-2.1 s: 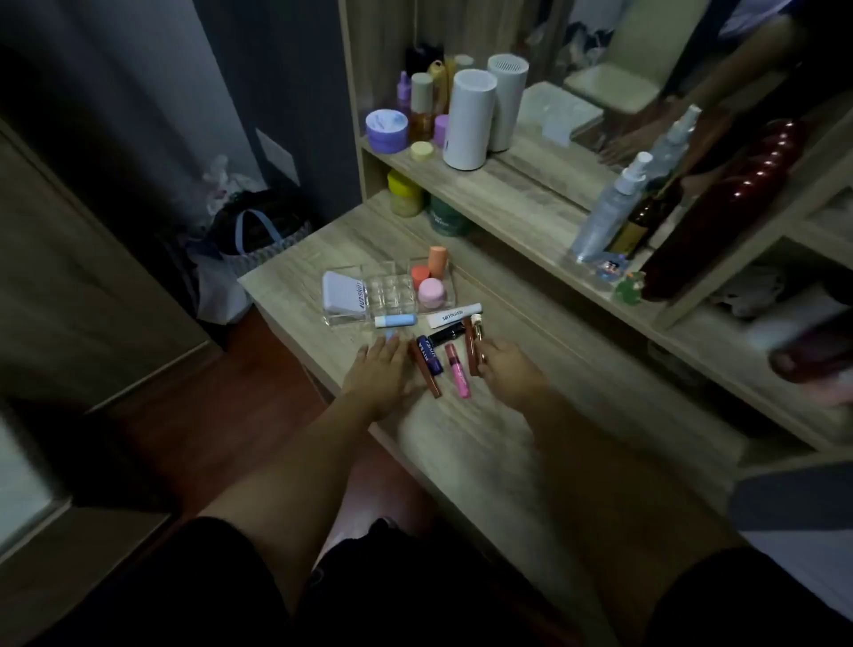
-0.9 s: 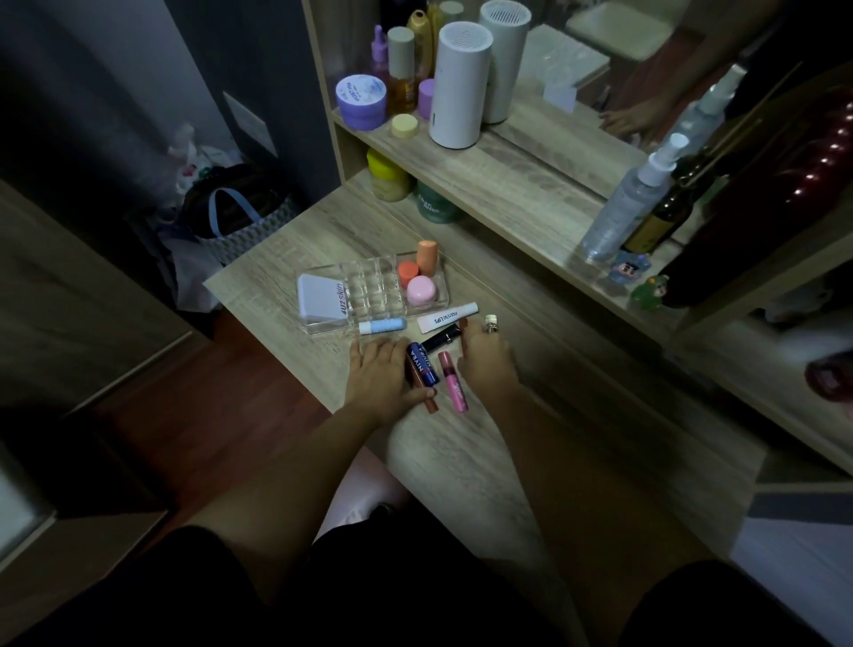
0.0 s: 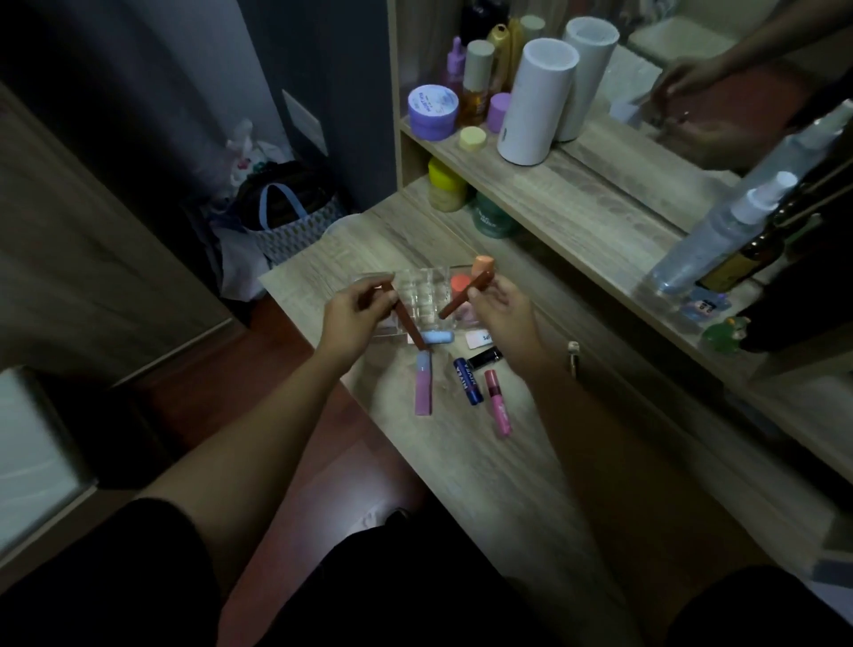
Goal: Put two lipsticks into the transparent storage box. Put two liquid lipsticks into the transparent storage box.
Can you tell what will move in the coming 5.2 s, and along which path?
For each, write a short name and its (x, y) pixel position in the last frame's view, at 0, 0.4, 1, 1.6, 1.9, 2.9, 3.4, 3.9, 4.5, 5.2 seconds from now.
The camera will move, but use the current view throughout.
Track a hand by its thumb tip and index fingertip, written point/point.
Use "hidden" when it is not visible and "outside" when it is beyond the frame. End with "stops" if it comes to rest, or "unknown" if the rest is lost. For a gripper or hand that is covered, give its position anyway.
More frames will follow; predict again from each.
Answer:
slim brown lipstick: (405, 317) (392, 251) (400, 259) stops
slim brown lipstick: (465, 295) (428, 256) (427, 266) stops
pink and blue liquid lipstick: (424, 383) (424, 383) (424, 383) (424, 383) (424, 383) (423, 360) (402, 292) (400, 285) (405, 288) (409, 290)
silver-capped liquid lipstick: (573, 358) (573, 358) (573, 358) (573, 358) (573, 358) (523, 336) (473, 263) (451, 262) (443, 267) (440, 264)
left hand: (389, 293)/(388, 276) (387, 234)/(388, 218) (405, 265)/(405, 245) (412, 284)/(407, 254) (435, 362)/(427, 346) (421, 355)/(422, 335) (397, 284)/(395, 282) (400, 289)/(397, 278) (408, 294)/(393, 270) (450, 367)/(448, 362)
right hand: (471, 293)/(467, 279) (432, 255)/(432, 243) (429, 276)/(429, 258) (454, 284)/(452, 264) (525, 341)/(523, 331) (504, 333)/(502, 324) (471, 273)/(476, 254) (452, 270)/(453, 251) (445, 278)/(448, 252) (512, 337)/(504, 326)

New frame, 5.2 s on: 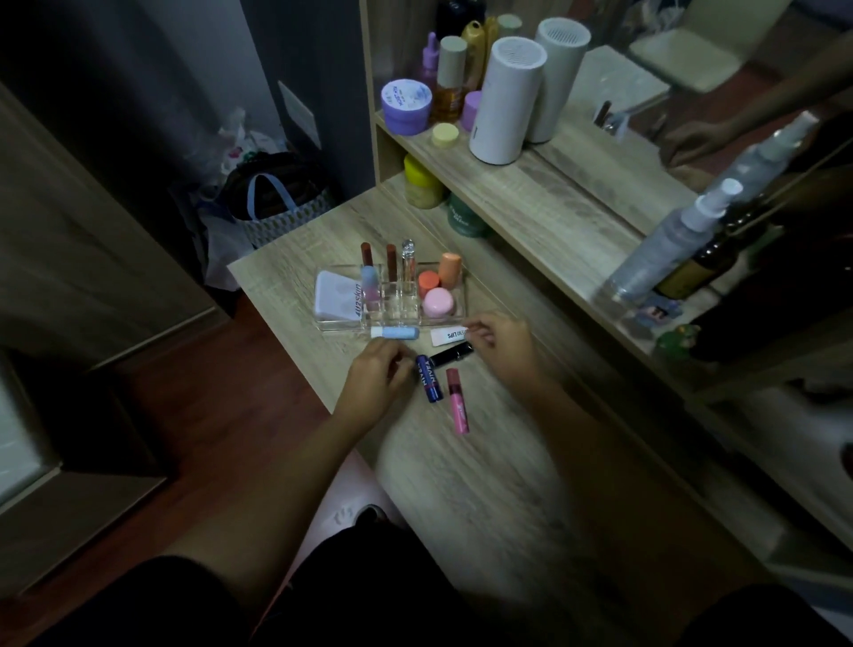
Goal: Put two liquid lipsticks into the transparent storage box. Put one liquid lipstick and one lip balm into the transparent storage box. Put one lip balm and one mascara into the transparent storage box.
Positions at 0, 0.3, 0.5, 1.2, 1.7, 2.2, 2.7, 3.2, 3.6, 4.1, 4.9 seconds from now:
bright pink liquid lipstick: (457, 400) (457, 400) (457, 400) (456, 383) (437, 382) (378, 312) (379, 279) (384, 279) (387, 280) stops
white lip balm tube: (450, 335) (450, 335) (450, 335) (459, 341) (471, 315) (440, 295) (420, 278) (414, 282) stops
light blue lip balm: (393, 332) (393, 332) (393, 332) (393, 332) (393, 332) (393, 332) (393, 332) (393, 332) (393, 332) (393, 332) (383, 376)
left hand: (409, 364)/(407, 358) (440, 401)/(436, 398) (444, 387)/(440, 383) (477, 417)/(476, 401) (435, 400)/(429, 374) (374, 298)/(377, 296) (384, 278)/(377, 265) (385, 289)/(384, 270) (385, 286)/(378, 278) (388, 320)/(384, 311) (381, 384)/(366, 374)
right hand: (473, 336)/(467, 325) (485, 354)/(477, 344) (492, 340)/(481, 326) (487, 343)/(477, 330) (471, 342)/(471, 322) (435, 305)/(437, 291) (422, 286)/(425, 274) (419, 292)/(418, 282) (421, 294)/(419, 288) (431, 315)/(428, 302) (416, 394)/(423, 380)

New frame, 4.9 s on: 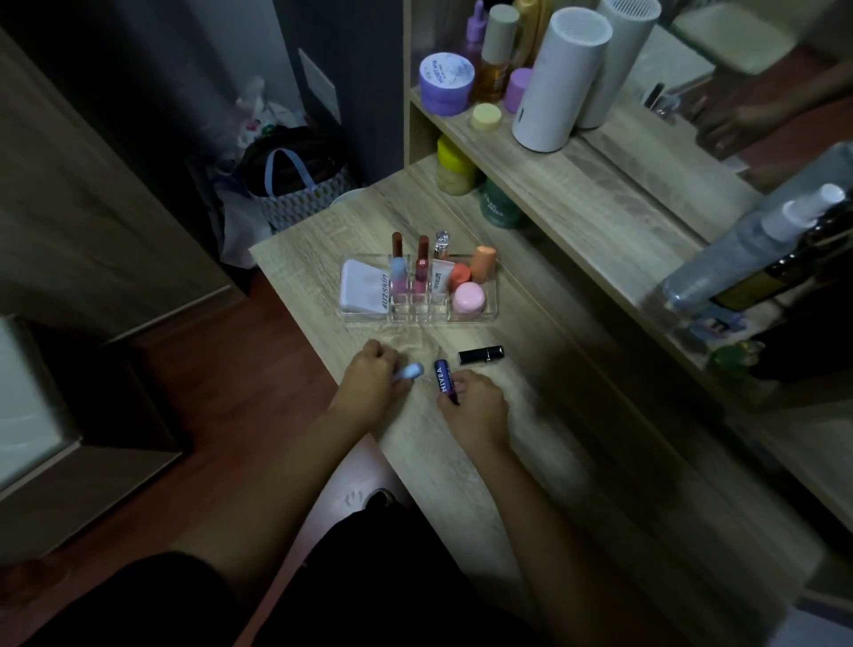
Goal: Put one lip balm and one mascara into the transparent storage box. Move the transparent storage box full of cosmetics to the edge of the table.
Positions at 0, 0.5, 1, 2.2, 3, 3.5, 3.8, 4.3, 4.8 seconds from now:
light blue lip balm: (408, 372) (392, 324) (397, 293) (398, 301) stops
dark blue lip balm: (445, 380) (437, 333) (425, 295) stops
black lipstick: (481, 355) (481, 355) (481, 355) hidden (456, 291) (443, 296) (438, 299) stops
left hand: (406, 381)/(390, 370) (392, 332)/(387, 330) (401, 299)/(394, 288) (396, 332)/(392, 330) (428, 384)/(425, 343) (428, 385)/(425, 343) (428, 384)/(425, 343) (377, 335)/(336, 312) (385, 316)/(354, 272)
right hand: (443, 393)/(450, 379) (427, 343)/(439, 326) (420, 313)/(429, 291) (462, 348)/(458, 319) (454, 301)/(466, 281) (443, 309)/(450, 286) (440, 309)/(448, 289) (466, 338)/(499, 303) (453, 323)/(492, 274)

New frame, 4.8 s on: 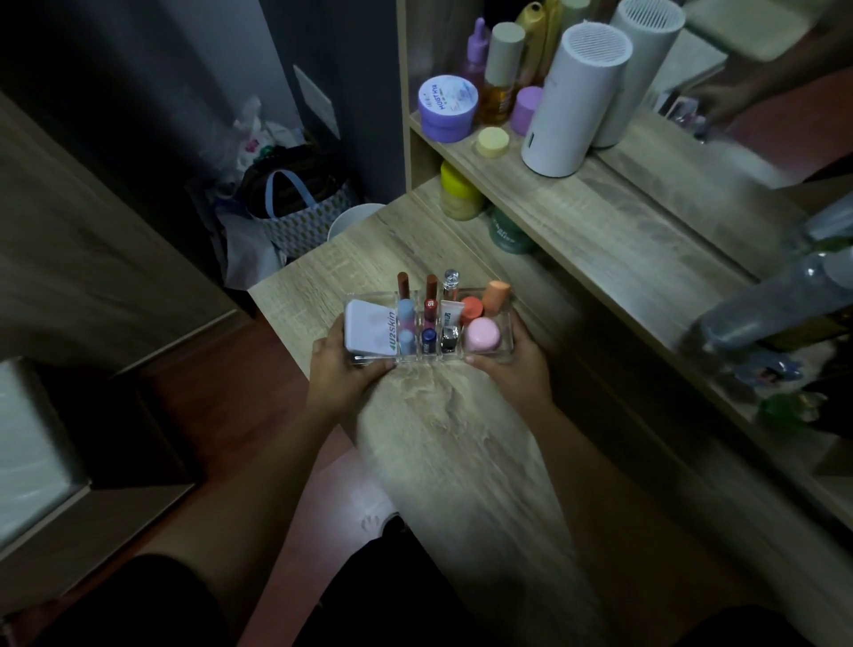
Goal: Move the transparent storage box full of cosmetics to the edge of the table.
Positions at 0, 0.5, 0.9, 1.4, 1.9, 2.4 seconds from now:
slim brown lipstick: (404, 285) (451, 311) (565, 367) (699, 459) (726, 489) (742, 502)
slim brown lipstick: (431, 287) (481, 319) (592, 386) (726, 489) (754, 522) (772, 538)
pink and blue liquid lipstick: (405, 312) (446, 337) (545, 391) (667, 473) (694, 505) (713, 523)
silver-capped liquid lipstick: (450, 284) (501, 321) (612, 392) (740, 498) (762, 528) (775, 534)
bright pink liquid lipstick: (429, 312) (472, 344) (574, 409) (694, 501) (723, 535) (742, 550)
white lip balm tube: (450, 313) (491, 349) (586, 418) (700, 514) (727, 545) (739, 554)
light blue lip balm: (405, 341) (438, 366) (526, 416) (633, 489) (661, 523) (680, 541)
dark blue lip balm: (429, 340) (463, 371) (551, 433) (659, 516) (688, 550) (707, 569)
black lipstick: (449, 339) (485, 374) (571, 441) (675, 531) (703, 566) (708, 567)
transparent storage box: (428, 330) (465, 358) (557, 421) (669, 508) (697, 541) (719, 562)
left hand: (393, 360)/(358, 313) (429, 385)/(399, 324) (506, 431)/(498, 358) (606, 500)/(625, 430) (626, 519)/(639, 447) (682, 538)/(690, 441)
right hand: (466, 362)/(505, 306) (501, 406)/(552, 360) (577, 483)/(638, 454) (678, 578)/(702, 576) (711, 611)/(753, 604) (730, 623)/(786, 614)

